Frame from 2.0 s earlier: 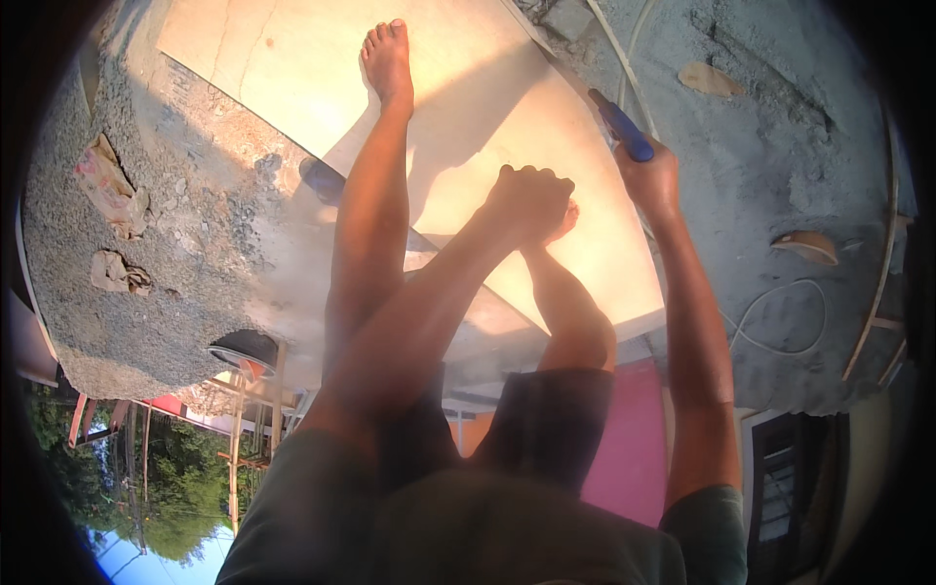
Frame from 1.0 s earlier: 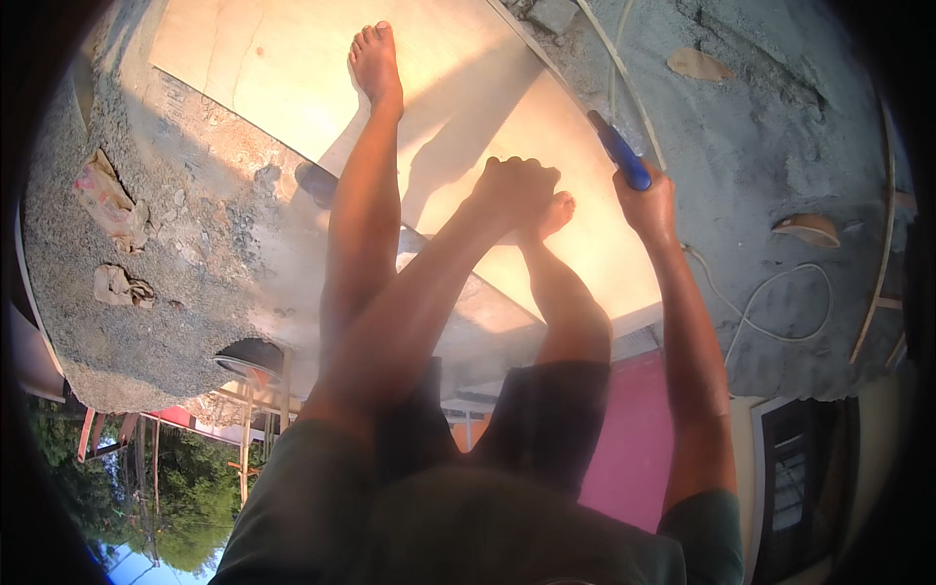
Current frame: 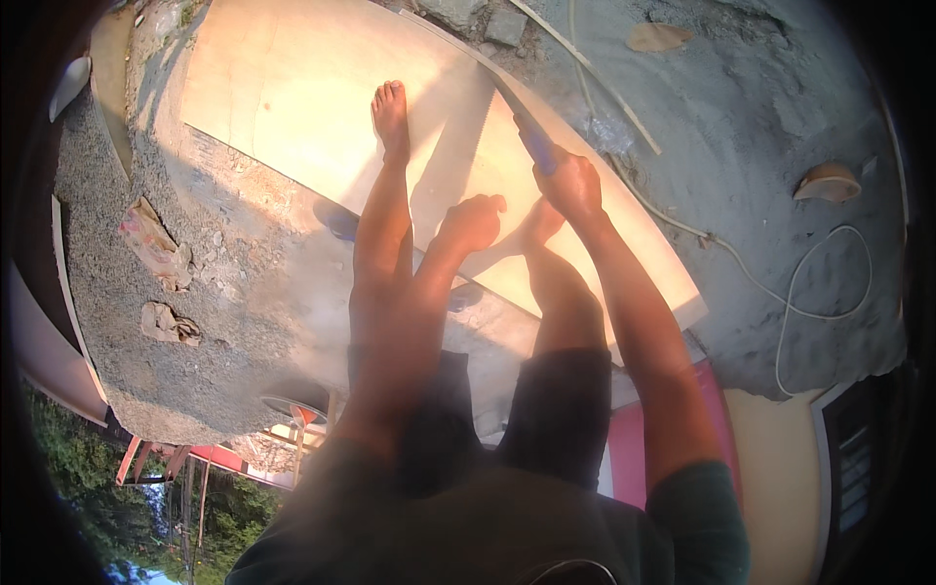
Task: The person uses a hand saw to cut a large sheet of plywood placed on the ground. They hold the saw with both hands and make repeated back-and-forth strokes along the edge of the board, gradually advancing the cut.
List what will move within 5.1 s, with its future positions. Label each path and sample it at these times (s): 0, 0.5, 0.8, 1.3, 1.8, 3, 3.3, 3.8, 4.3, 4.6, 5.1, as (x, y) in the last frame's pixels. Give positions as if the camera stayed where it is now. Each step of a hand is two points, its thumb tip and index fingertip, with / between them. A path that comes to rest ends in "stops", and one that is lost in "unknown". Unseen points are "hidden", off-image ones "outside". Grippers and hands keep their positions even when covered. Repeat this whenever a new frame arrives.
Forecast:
hand saw with blue handle: (525, 123) (530, 91) (546, 129) (528, 108) (543, 118) (562, 118) (553, 103) (565, 98) (578, 118) (562, 119) (561, 153)
left hand: (495, 213)/(510, 208) (541, 223)/(553, 216) (545, 234)/(559, 226) (557, 251)/(567, 243) (555, 247)/(569, 241) (602, 238)/(601, 232) (599, 245)/(589, 236) (596, 238)/(590, 239) (600, 233)/(603, 236) (561, 236)/(568, 235) (578, 304)/(589, 292)
right hand: (554, 164)/(557, 161) (545, 115)/(551, 116) (555, 151)/(561, 151) (550, 137)/(555, 139) (563, 149)/(568, 151) (577, 139)/(586, 141) (568, 126)/(576, 125) (579, 124)/(586, 125) (594, 142)/(603, 142) (574, 146)/(581, 146) (578, 193)/(583, 178)

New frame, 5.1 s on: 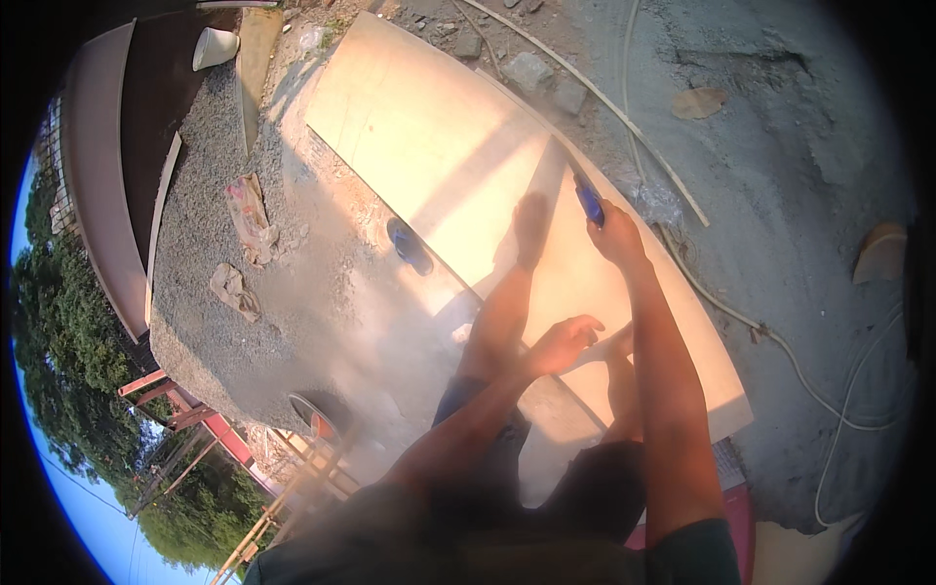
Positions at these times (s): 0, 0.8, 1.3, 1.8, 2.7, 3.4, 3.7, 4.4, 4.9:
hand saw with blue handle: (579, 183) (586, 201) (584, 189) (584, 187) (588, 148) (593, 157) (587, 146) (589, 142) (592, 156)
left hand: (584, 332)/(598, 325) (596, 205)/(603, 216) (587, 190)/(586, 197) (572, 204)/(580, 205) (640, 296)/(648, 282) (617, 279)/(625, 276) (610, 278)/(613, 276) (593, 221)/(603, 219) (599, 248)/(605, 244)
right hand: (594, 221)/(601, 209) (623, 255)/(632, 232) (621, 524)/(600, 519) (595, 234)/(605, 205) (601, 164)/(612, 169) (611, 171)/(627, 177) (597, 154)/(617, 163) (599, 151)/(615, 154) (605, 167)/(622, 173)

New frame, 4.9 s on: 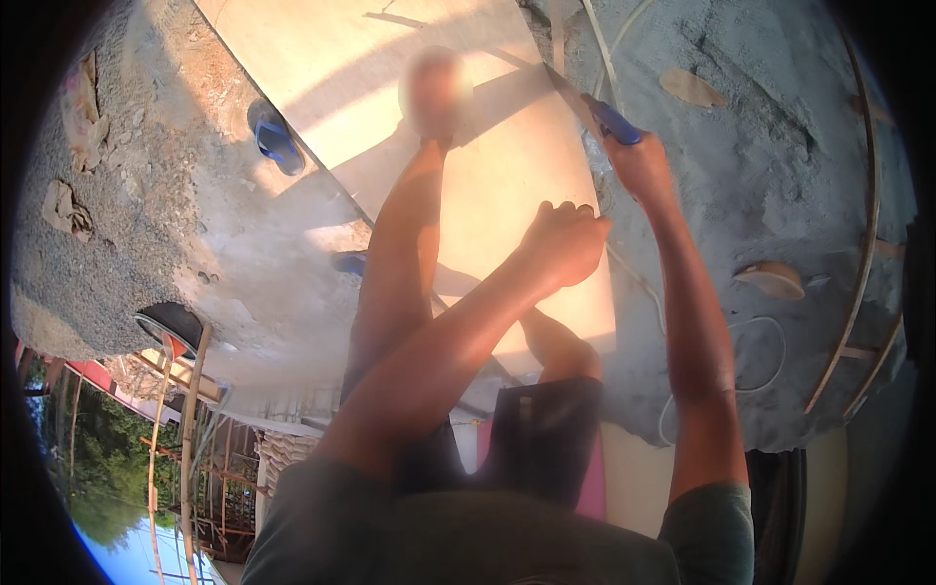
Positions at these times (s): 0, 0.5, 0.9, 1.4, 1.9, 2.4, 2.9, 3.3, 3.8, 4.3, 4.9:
hand saw with blue handle: (592, 111) (627, 150) (621, 145) (620, 155) (604, 133) (611, 155) (612, 157) (607, 146) (605, 146) (602, 137) (600, 123)
right hand: (607, 136)/(616, 146) (652, 187)/(653, 199) (642, 181)/(643, 196) (642, 194)/(646, 205) (609, 165)/(613, 175) (623, 195)/(628, 202) (623, 193)/(627, 200) (621, 183)/(624, 190) (614, 180)/(620, 188) (606, 174)/(613, 184) (600, 156)/(607, 164)

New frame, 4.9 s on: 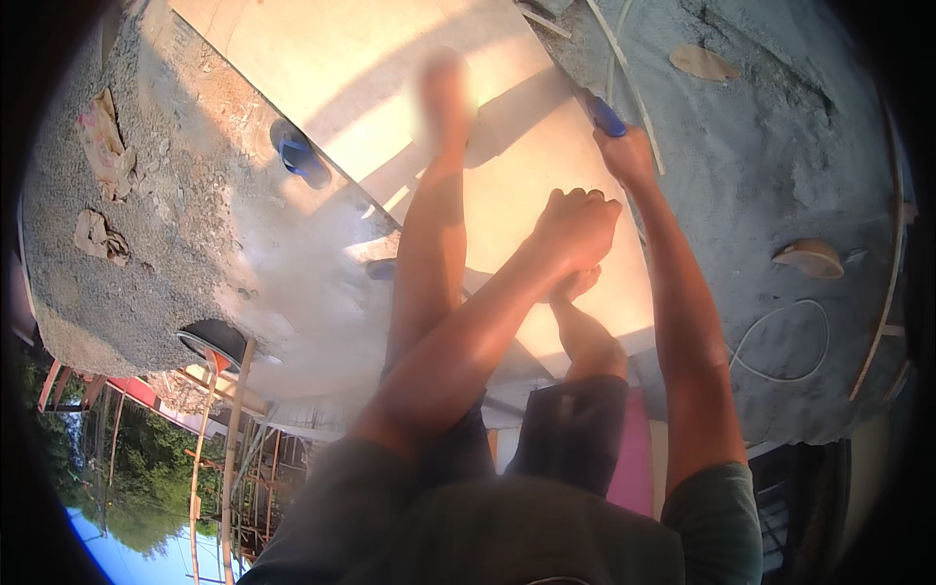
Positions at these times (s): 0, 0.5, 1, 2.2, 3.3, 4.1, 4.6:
hand saw with blue handle: (592, 104) (592, 107) (594, 123) (607, 119) (589, 113) (608, 123) (612, 152)
left hand: (592, 227)/(601, 220) (586, 227)/(594, 221) (579, 233)/(587, 228) (583, 234)/(595, 228) (576, 230)/(586, 225) (573, 201)/(587, 195) (582, 258)/(598, 253)
right hand: (598, 136)/(608, 145) (596, 131)/(606, 140) (608, 151)/(616, 159) (617, 137)/(621, 153) (602, 141)/(608, 156) (618, 148)/(621, 162) (629, 183)/(631, 196)

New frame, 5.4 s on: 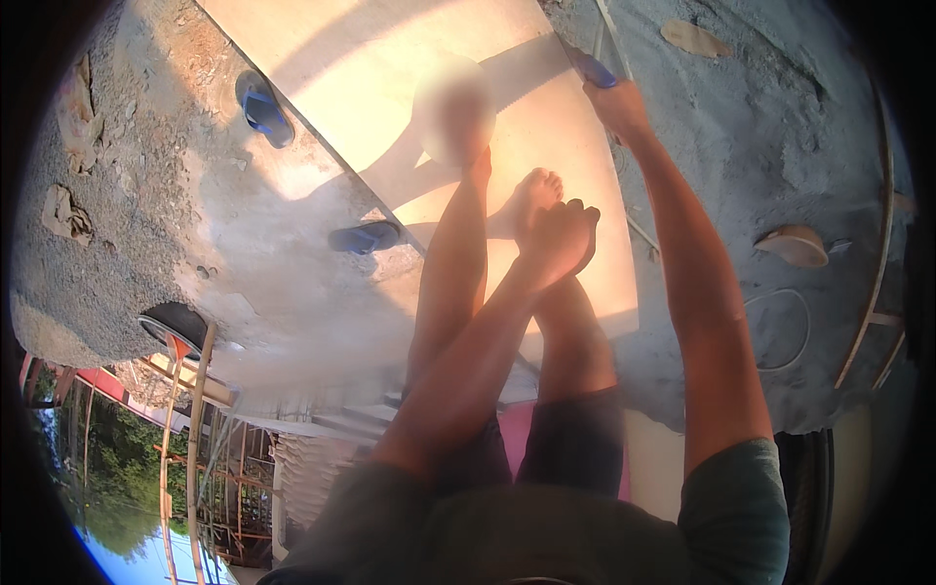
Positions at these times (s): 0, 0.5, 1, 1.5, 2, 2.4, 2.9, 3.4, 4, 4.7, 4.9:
hand saw with blue handle: (585, 67) (588, 85) (602, 108) (596, 95) (591, 95) (607, 108) (611, 112) (607, 114) (603, 93) (598, 89) (616, 131)
left hand: (575, 225)/(581, 225) (571, 237)/(584, 232) (576, 231)/(586, 228) (551, 230)/(560, 232) (561, 210)/(564, 208) (602, 192)/(601, 196) (591, 206)/(589, 216) (585, 217)/(580, 225) (598, 202)/(593, 212) (590, 225)/(586, 236) (576, 231)/(573, 242)
right hand: (587, 83)/(597, 100) (601, 118)/(607, 135) (616, 141)/(622, 154) (615, 119)/(624, 114) (591, 113)/(607, 132) (623, 149)/(627, 156) (627, 144)/(631, 148) (624, 143)/(625, 148) (608, 116)/(614, 122) (605, 120)/(611, 124) (632, 173)/(634, 172)

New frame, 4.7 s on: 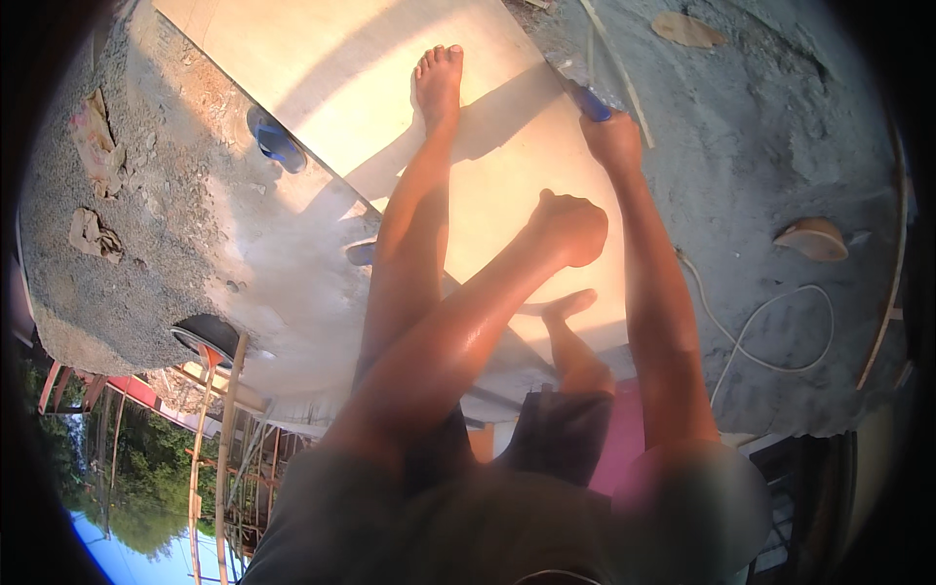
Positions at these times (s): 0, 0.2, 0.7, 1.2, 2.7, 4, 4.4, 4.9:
hand saw with blue handle: (581, 95) (598, 138) (590, 136) (595, 140) (600, 141) (609, 194) (611, 190) (618, 201)
left hand: (573, 236)/(570, 247) (559, 243)/(557, 253) (561, 247)/(561, 257) (568, 245)/(566, 254) (578, 239)/(573, 251) (560, 240)/(555, 249) (565, 230)/(559, 239) (551, 231)/(543, 237)
right hand: (589, 126)/(598, 128) (617, 179)/(622, 176) (606, 174)/(613, 177) (614, 183)/(617, 185) (614, 173)/(622, 178) (615, 227)/(616, 227) (620, 226)/(623, 228) (622, 233)/(623, 236)

